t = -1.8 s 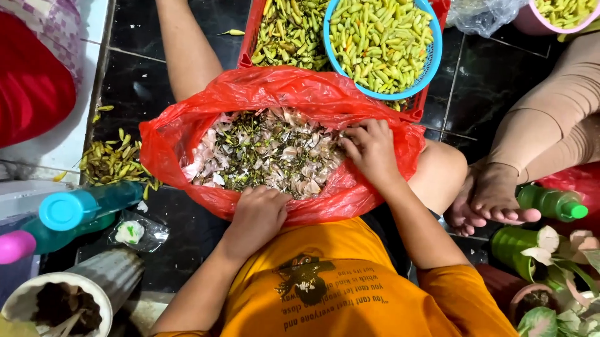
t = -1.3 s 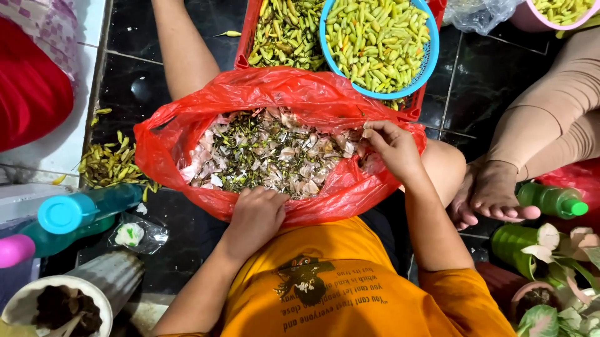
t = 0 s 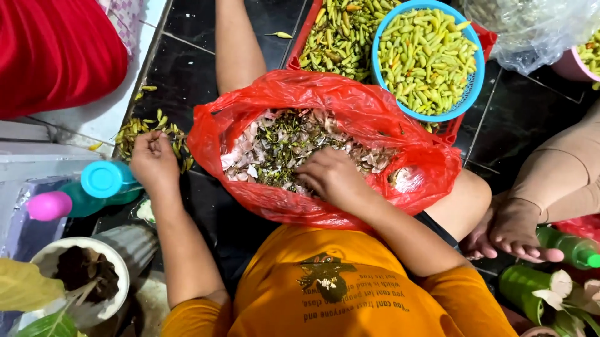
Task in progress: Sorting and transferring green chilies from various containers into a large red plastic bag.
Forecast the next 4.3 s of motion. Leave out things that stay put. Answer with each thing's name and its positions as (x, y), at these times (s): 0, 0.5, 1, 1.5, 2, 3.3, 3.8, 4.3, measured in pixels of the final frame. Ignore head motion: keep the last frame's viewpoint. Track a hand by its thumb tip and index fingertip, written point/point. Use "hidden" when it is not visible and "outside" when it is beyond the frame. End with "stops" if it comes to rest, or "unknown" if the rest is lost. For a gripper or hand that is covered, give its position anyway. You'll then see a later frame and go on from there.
large red plastic bag: (323, 150) (323, 150) (323, 150) (323, 150) (323, 150) (323, 150) (314, 140) (324, 143)
single green chili: hidden hidden (311, 185) (321, 202) (321, 194) hidden hidden hidden
left hand: (163, 136)/(161, 135) (162, 131)/(152, 126) (306, 188)/(306, 187) (317, 201)/(316, 205) (317, 194)/(318, 197) (334, 189)/(314, 167) (263, 153)/(257, 150) (265, 166)/(264, 146)
right hand: (302, 174)/(301, 173) (281, 181)/(284, 174) (318, 187)/(315, 183) (324, 202)/(324, 200) (324, 197)/(323, 195) (424, 71)/(429, 64) (412, 79)/(417, 64) (290, 156)/(286, 129)

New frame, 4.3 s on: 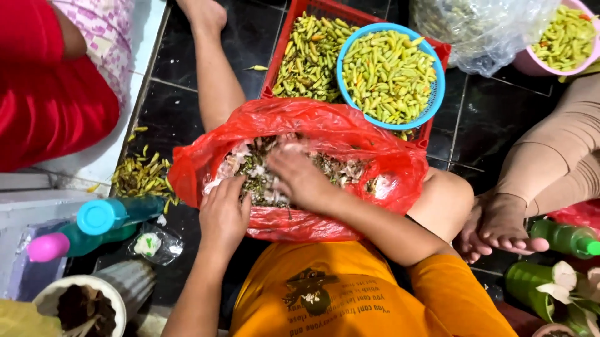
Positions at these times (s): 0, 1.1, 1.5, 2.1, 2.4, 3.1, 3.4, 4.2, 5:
blue plastic basket of chilies: (390, 76) (390, 76) (377, 71) (399, 47) (467, 73) (453, 111) (452, 105) (449, 108) (445, 112)
large red plastic bag: (300, 170) (282, 160) stops
left hand: (248, 197)/(245, 179) outside outside unknown
right hand: (271, 185)/(265, 160) (404, 92)/(414, 92) (393, 104)/(398, 103) (415, 101)/(419, 97) (465, 129)/(473, 131) (450, 150)/(450, 154) (454, 144)/(448, 149) (452, 148)/(447, 154) (446, 154)/(443, 159)

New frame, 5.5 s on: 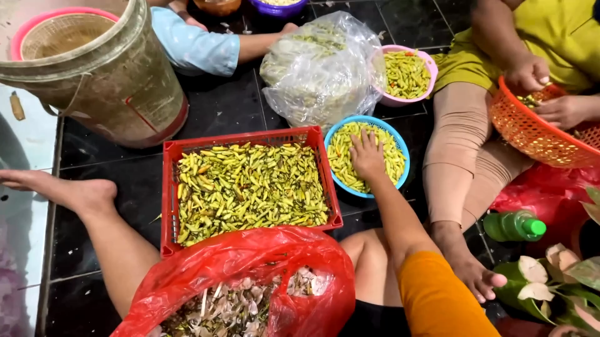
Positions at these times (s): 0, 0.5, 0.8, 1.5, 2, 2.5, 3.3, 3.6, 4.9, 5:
handful of green chilies: hidden hidden hidden hidden hidden hidden hidden hidden (284, 172) (284, 218)
left hand: (5, 183)/(6, 187) (3, 182)/(19, 180) outside/(13, 185) outside outside outside outside outside outside outside
right hand: (350, 148)/(353, 133) (359, 143)/(367, 125) (257, 170)/(252, 149) (263, 209)/(259, 193) (223, 204)/(217, 178) (242, 205)/(247, 188) (261, 228)/(250, 193) (260, 228)/(252, 197) (280, 199)/(255, 183) (279, 250)/(251, 239)

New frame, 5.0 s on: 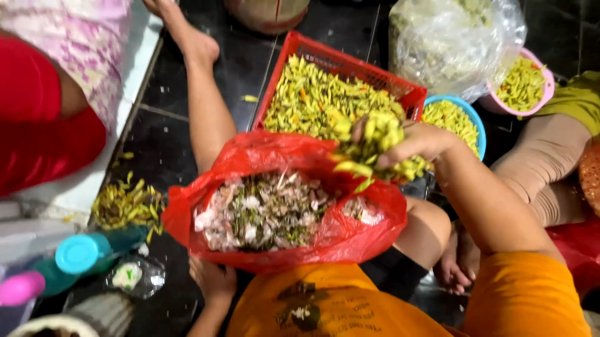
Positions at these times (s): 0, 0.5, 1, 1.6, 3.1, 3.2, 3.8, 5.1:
handful of green chilies: (377, 147) (278, 204) (304, 208) (304, 208) (304, 208) (304, 208) (304, 208) hidden
handful of green chilies: hidden hidden hidden hidden (353, 132) (354, 128) (378, 108) (286, 211)
left hand: (230, 260)/(204, 245) (230, 257)/(205, 243) (236, 262)/(208, 244) outside outside outside (237, 264)/(210, 247) (236, 256)/(209, 243)
right hand: (386, 164)/(357, 145) (278, 243)/(255, 204) (347, 124)/(353, 112) (346, 124)/(372, 114) (344, 136)/(353, 119) (345, 133)/(356, 117) (377, 103)/(376, 101) (294, 240)/(277, 211)

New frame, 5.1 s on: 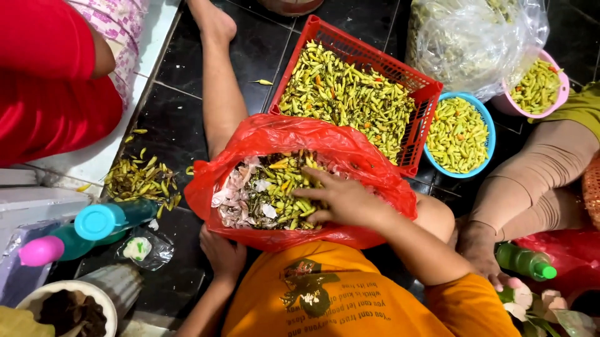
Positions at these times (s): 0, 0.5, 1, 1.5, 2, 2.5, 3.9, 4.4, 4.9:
handful of green chilies: (302, 192) (320, 191) (320, 191) (320, 191) (320, 191) (320, 191) hidden hidden hidden
handful of green chilies: hidden hidden hidden hidden (391, 110) (387, 116) (349, 171) (308, 183) (313, 189)
left hand: (242, 234)/(217, 218) (246, 238)/(221, 222) outside outside outside outside (238, 232)/(211, 207) (251, 234)/(219, 221) (194, 242)/(180, 228)
right hand: (308, 221)/(292, 191) (374, 127)/(396, 126) (388, 91)/(403, 96) (375, 96)/(399, 100) (364, 108)/(385, 97) (361, 118)/(379, 106) (349, 184)/(329, 167) (291, 217)/(271, 187) (316, 221)/(303, 197)

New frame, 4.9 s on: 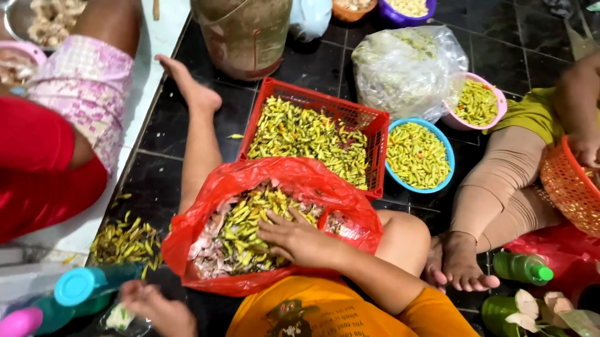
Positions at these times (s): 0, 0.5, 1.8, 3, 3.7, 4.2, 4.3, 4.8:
blue plastic basket of chilies: (417, 155) (417, 155) (416, 153) (426, 146) (362, 126) (346, 130) stops
left hand: (161, 294)/(145, 282) (323, 248)/(320, 220) (309, 227)/(299, 216) (294, 220)/(289, 205) (302, 225)/(295, 201) (236, 227)/(234, 216) (239, 226)/(232, 216) (252, 219)/(247, 218)
right hand: (271, 251)/(258, 231) (408, 168)/(405, 162) (412, 177)/(404, 179) (426, 180)/(420, 178) (376, 169)/(370, 156) (359, 168)/(354, 162) (365, 175)/(373, 166) (262, 225)/(266, 217)

